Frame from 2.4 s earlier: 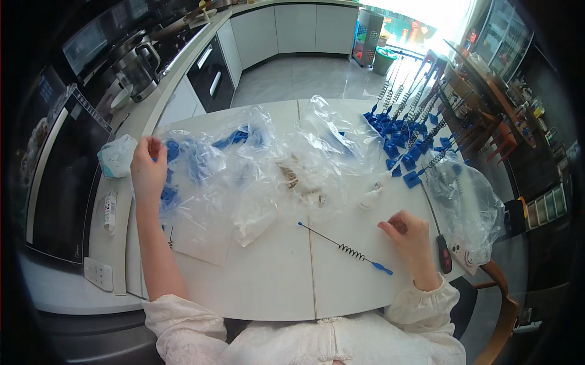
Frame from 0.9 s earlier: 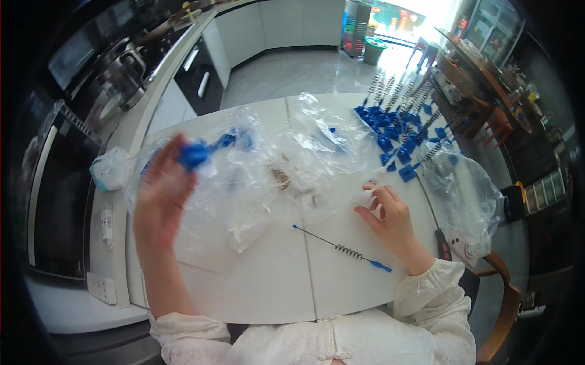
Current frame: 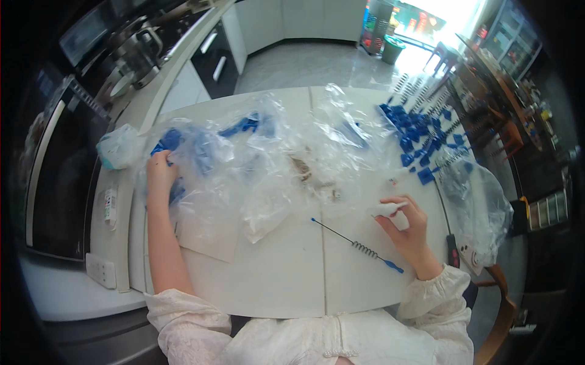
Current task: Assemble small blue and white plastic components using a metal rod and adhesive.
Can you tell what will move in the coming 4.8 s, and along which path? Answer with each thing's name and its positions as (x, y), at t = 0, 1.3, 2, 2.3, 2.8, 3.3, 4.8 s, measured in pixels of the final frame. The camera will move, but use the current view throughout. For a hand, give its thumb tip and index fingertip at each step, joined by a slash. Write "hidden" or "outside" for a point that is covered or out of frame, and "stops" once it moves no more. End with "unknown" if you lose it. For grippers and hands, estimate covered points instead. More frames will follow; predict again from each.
white glue bottle: (384, 210) (374, 224) (378, 222) (380, 222) (378, 227) (380, 232) (384, 232)
left hand: (172, 163)/(169, 155) (324, 255)/(333, 247) (324, 252)/(332, 243) (321, 243)/(321, 231) (318, 233)/(319, 218) (341, 286)/(343, 254) (344, 294)/(339, 254)
right hand: (377, 216)/(385, 203) (371, 233)/(375, 219) (381, 231)/(377, 209) (379, 231)/(377, 214) (379, 236)/(374, 220) (382, 238)/(378, 223) (387, 238)/(382, 223)

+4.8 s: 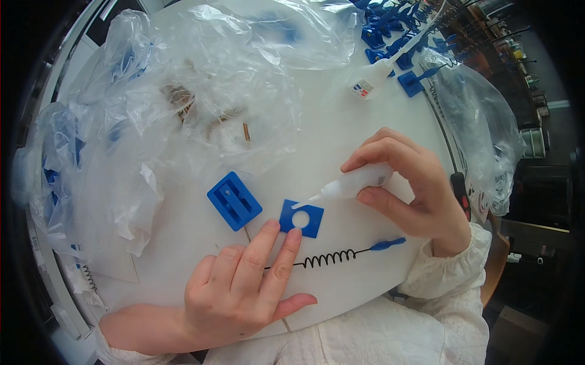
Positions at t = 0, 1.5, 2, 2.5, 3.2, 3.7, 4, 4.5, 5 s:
white glue bottle: (359, 182) (370, 196) (364, 200) (364, 201) (348, 202) (345, 203) (346, 203) (348, 196) (355, 185)
right hand: (368, 195)/(356, 171) (381, 204)/(369, 186) (376, 208)/(363, 191) (377, 209)/(362, 191) (359, 210)/(345, 189) (355, 210)/(343, 191) (355, 211)/(343, 192) (356, 206)/(345, 185) (360, 195)/(353, 174)

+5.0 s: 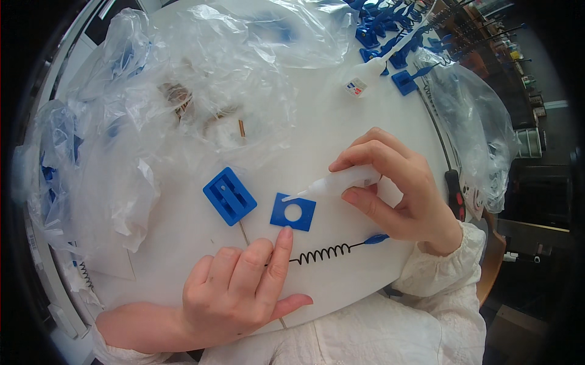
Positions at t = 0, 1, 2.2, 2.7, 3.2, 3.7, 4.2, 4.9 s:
white glue bottle: (347, 181) (366, 180) (416, 134) (408, 107) stops
blue plate with round hole: (292, 212) (292, 212) (292, 212) (292, 212) (292, 212) (292, 212) (291, 216) (325, 220)
left hand: (304, 292)/(280, 235) (302, 293)/(281, 234) (256, 242)/(264, 217) (269, 225)/(288, 194) (270, 220)/(298, 198) (275, 224)/(303, 176) (273, 227)/(300, 180) (257, 212)/(259, 193)
right hand: (353, 191)/(345, 170) (378, 191)/(365, 173) (404, 145)/(414, 122) (395, 118)/(415, 98) (388, 175)/(413, 157) (300, 229)/(310, 194) (299, 226)/(300, 191) (333, 226)/(346, 190)

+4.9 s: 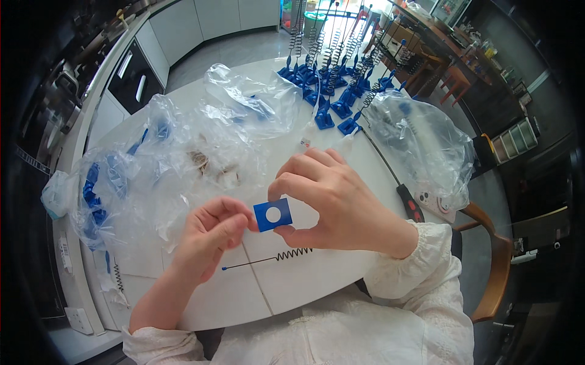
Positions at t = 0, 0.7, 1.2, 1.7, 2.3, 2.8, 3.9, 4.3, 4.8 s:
blue plate with round hole: (272, 214) (250, 212) (255, 216) (279, 185) (295, 177) (286, 187) (282, 183) stops
blue slotted plastic base: (226, 207) (226, 207) (226, 207) (226, 207) (247, 212) (240, 211) (236, 208) (247, 215) (240, 215)
left hand: (243, 217)/(245, 209) (225, 216)/(232, 223) (230, 221)/(237, 225) (225, 213)/(231, 204) (237, 229)/(232, 201) (247, 234)/(227, 194) (218, 201)/(228, 192) (231, 209)/(249, 199) (222, 212)/(243, 200)
right hand: (286, 224)/(282, 199) (270, 242)/(256, 190) (267, 242)/(254, 192) (288, 204)/(272, 160) (313, 182)/(282, 151) (304, 189)/(273, 163) (298, 186)/(270, 161) (300, 179)/(272, 156) (302, 177)/(270, 164)

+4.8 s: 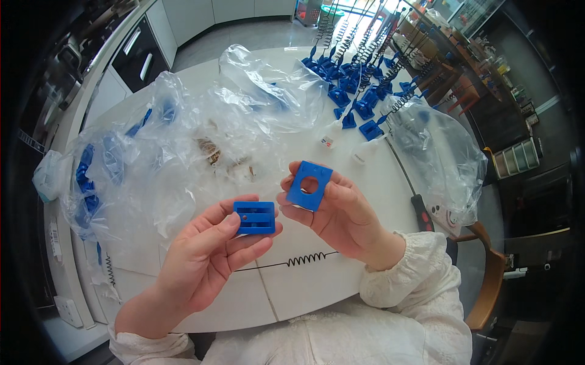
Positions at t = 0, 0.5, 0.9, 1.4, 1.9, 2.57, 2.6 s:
blue plate with round hole: (309, 185) (290, 233) (288, 234) (285, 232) stops
blue slotted plastic base: (254, 218) (271, 233) (267, 229) (264, 230) stops
left hand: (233, 213)/(255, 200) (254, 223)/(279, 212) (256, 225)/(279, 210) (259, 227)/(280, 212) unknown
right hand: (329, 183)/(291, 163) (305, 242)/(278, 210) (307, 243)/(275, 214) (302, 244)/(271, 215) (301, 248)/(272, 215) stops

